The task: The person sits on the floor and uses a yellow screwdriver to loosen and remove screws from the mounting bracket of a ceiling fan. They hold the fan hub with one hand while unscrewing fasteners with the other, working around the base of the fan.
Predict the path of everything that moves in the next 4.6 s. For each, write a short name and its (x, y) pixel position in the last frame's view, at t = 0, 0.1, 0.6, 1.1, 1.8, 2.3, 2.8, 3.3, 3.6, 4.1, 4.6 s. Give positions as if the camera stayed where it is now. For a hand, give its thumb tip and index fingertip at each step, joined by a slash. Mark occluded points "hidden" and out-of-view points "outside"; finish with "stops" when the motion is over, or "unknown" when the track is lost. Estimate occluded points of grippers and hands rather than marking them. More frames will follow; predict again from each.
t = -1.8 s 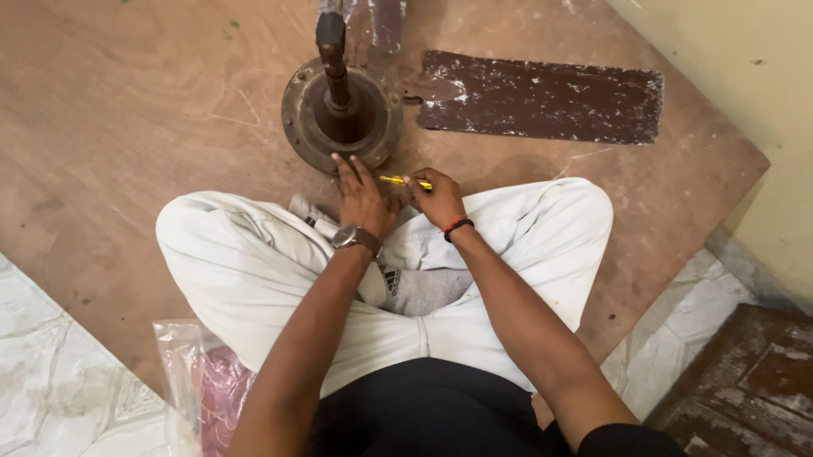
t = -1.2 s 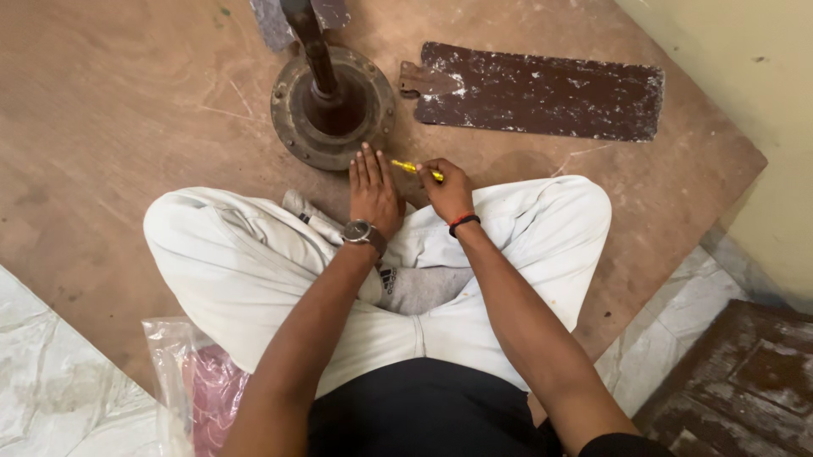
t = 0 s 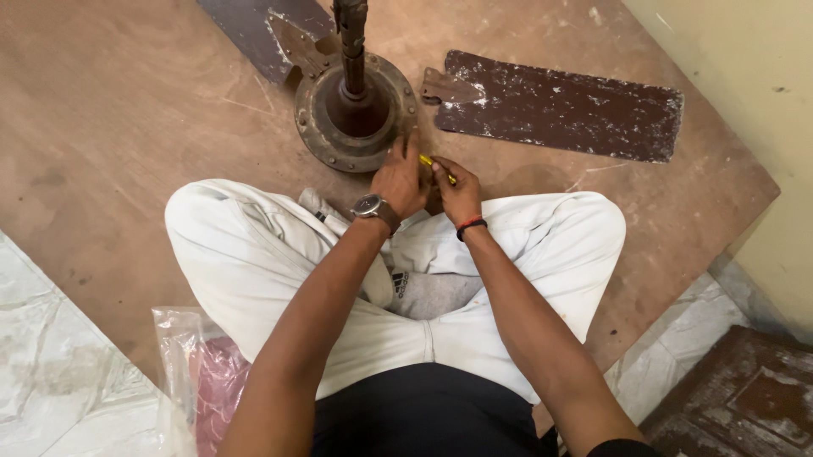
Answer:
yellow screwdriver: (434, 166) (431, 161) (423, 159) (427, 154) (449, 111) (426, 100) (420, 97) (416, 92) stops
left hand: (428, 175)/(413, 124) (418, 179)/(404, 131) (400, 162)/(395, 128) (372, 137)/(309, 97) (379, 147)/(309, 85) (379, 149)/(314, 85) stops
right hand: (434, 164)/(432, 158) (435, 163)/(431, 157) (433, 162)/(428, 159) (435, 161)/(432, 159) (451, 113)/(459, 106) (434, 102)/(439, 92) (436, 99)/(427, 89) (421, 98)/(422, 81) (422, 100)/(404, 80) (422, 96)/(403, 72) (414, 78)/(415, 47)

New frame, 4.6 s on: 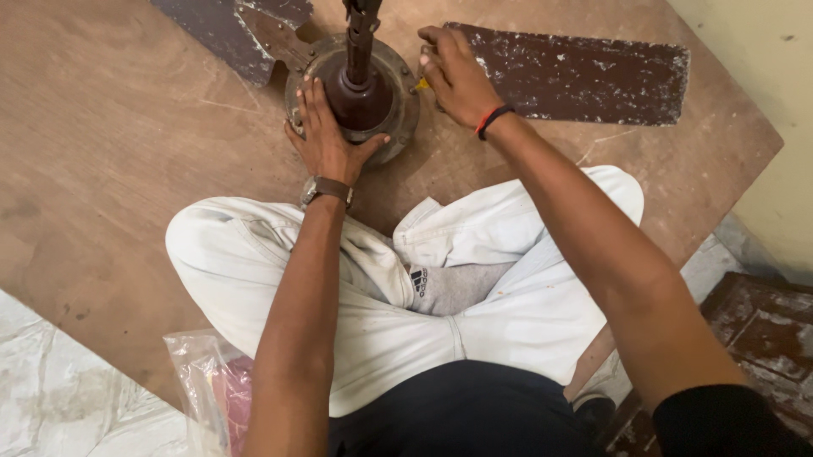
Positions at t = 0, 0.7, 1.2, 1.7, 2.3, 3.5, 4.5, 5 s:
yellow screwdriver: (423, 84) (425, 76) (429, 69) (428, 63) (429, 70) (430, 72) (439, 55) (433, 66)
right hand: (425, 64)/(425, 30) (429, 58)/(429, 37) (441, 63)/(439, 38) (435, 58)/(427, 46) (446, 47)/(445, 44) (443, 50)/(446, 46) (453, 46)/(443, 35) (449, 44)/(445, 41)

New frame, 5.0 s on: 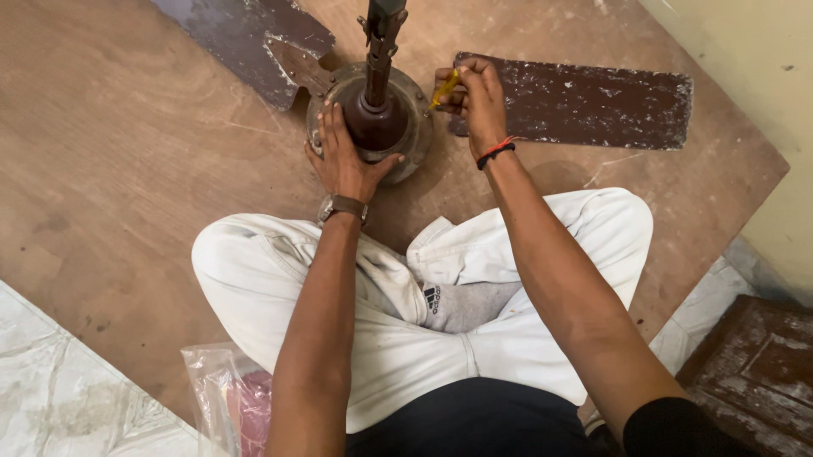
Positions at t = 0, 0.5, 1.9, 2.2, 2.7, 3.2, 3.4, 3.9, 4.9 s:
yellow screwdriver: (445, 89) (480, 95) (450, 114) (460, 125) (457, 132) (458, 155) (473, 117) (458, 94) (450, 97)
small metal screw: (427, 113) (427, 114) (429, 114) (439, 122) (442, 122) (455, 154) (439, 176) stops
small metal screw: (419, 96) (419, 96) (419, 96) (419, 96) (419, 96) (419, 96) (419, 96) (419, 96) (430, 111)
left hand: (399, 161)/(334, 104) (399, 161)/(334, 106) (404, 162)/(340, 103) (400, 169)/(346, 101) (398, 173)/(342, 105) (396, 175)/(344, 106) (404, 171)/(347, 102) stops
right hand: (461, 69)/(457, 66) (499, 53)/(493, 41) (431, 116)/(442, 107) (437, 128)/(451, 111) (434, 135)/(441, 121) (444, 159)/(458, 156) (458, 119)/(466, 129) (459, 87)/(466, 81) (446, 85)/(461, 81)

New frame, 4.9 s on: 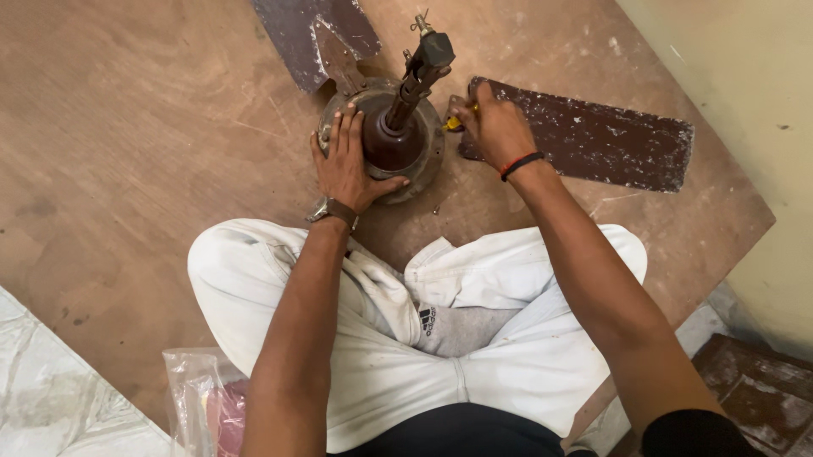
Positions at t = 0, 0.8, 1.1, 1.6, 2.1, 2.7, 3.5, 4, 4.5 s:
right hand: (455, 109)/(469, 106) (450, 116)/(464, 92) (460, 120)/(470, 84) (469, 111)/(472, 99) (466, 102)/(466, 90) (478, 104)/(472, 97) (475, 102)/(463, 98) (474, 100)/(463, 91) (470, 100)/(469, 95)

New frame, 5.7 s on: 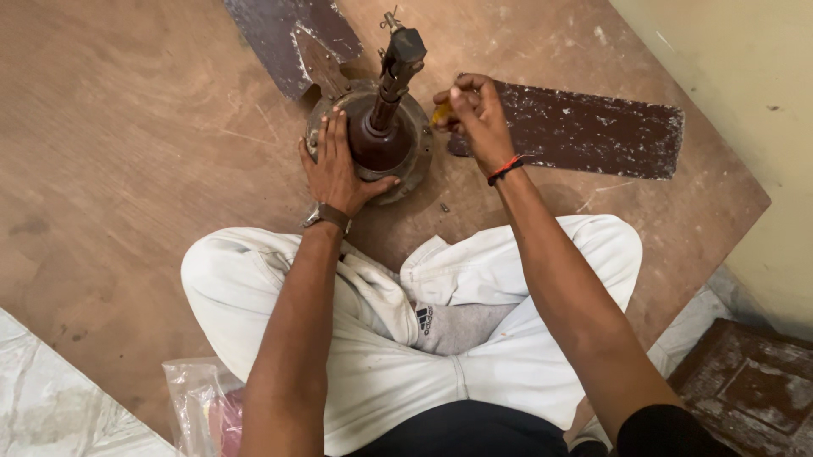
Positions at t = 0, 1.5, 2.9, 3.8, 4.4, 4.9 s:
yellow screwdriver: (443, 112) (447, 108) (441, 129) (460, 170) (498, 179) (467, 186)
small metal screw: (426, 129) (427, 128) (428, 129) (446, 136) (469, 158) (447, 186)
right hand: (457, 92)/(455, 85) (466, 89)/(457, 81) (431, 131)/(431, 120) (450, 143)/(445, 134) (478, 160)/(471, 155) (454, 186)/(452, 171)

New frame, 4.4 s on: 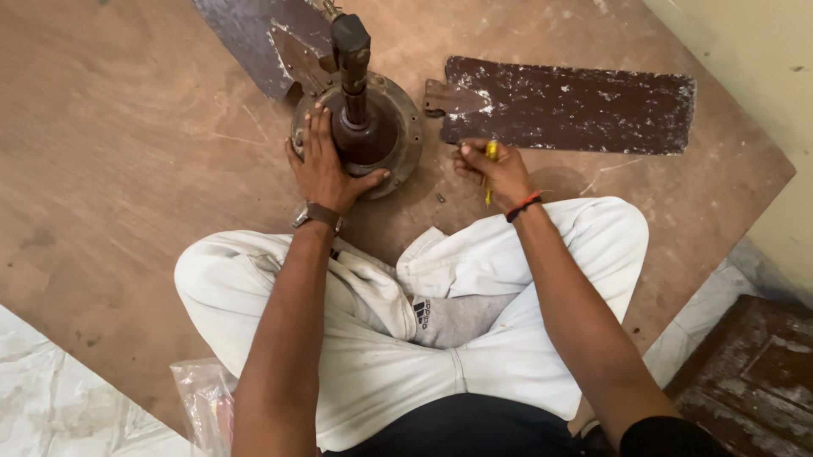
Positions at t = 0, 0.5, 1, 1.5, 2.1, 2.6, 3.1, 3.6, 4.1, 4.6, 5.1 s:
yellow screwdriver: (489, 168) (458, 176) (469, 133) (444, 111) (436, 149) stops
brown paint-flecked fan blade: (564, 107) (564, 107) (564, 107) (562, 110) (552, 128) (549, 127) (549, 129) (548, 128) (550, 127) (550, 130) (554, 125)
small metal screw: (459, 147) (438, 178) (438, 178) (438, 178) (438, 178) (438, 178) (438, 178) (438, 178) hidden hidden hidden
right hand: (467, 149)/(461, 144) (445, 177)/(442, 161) (453, 135)/(465, 116) (446, 121)/(436, 83) (433, 159)/(423, 120) (433, 161)/(423, 120) (432, 161)/(423, 120) (436, 158)/(424, 118) stops

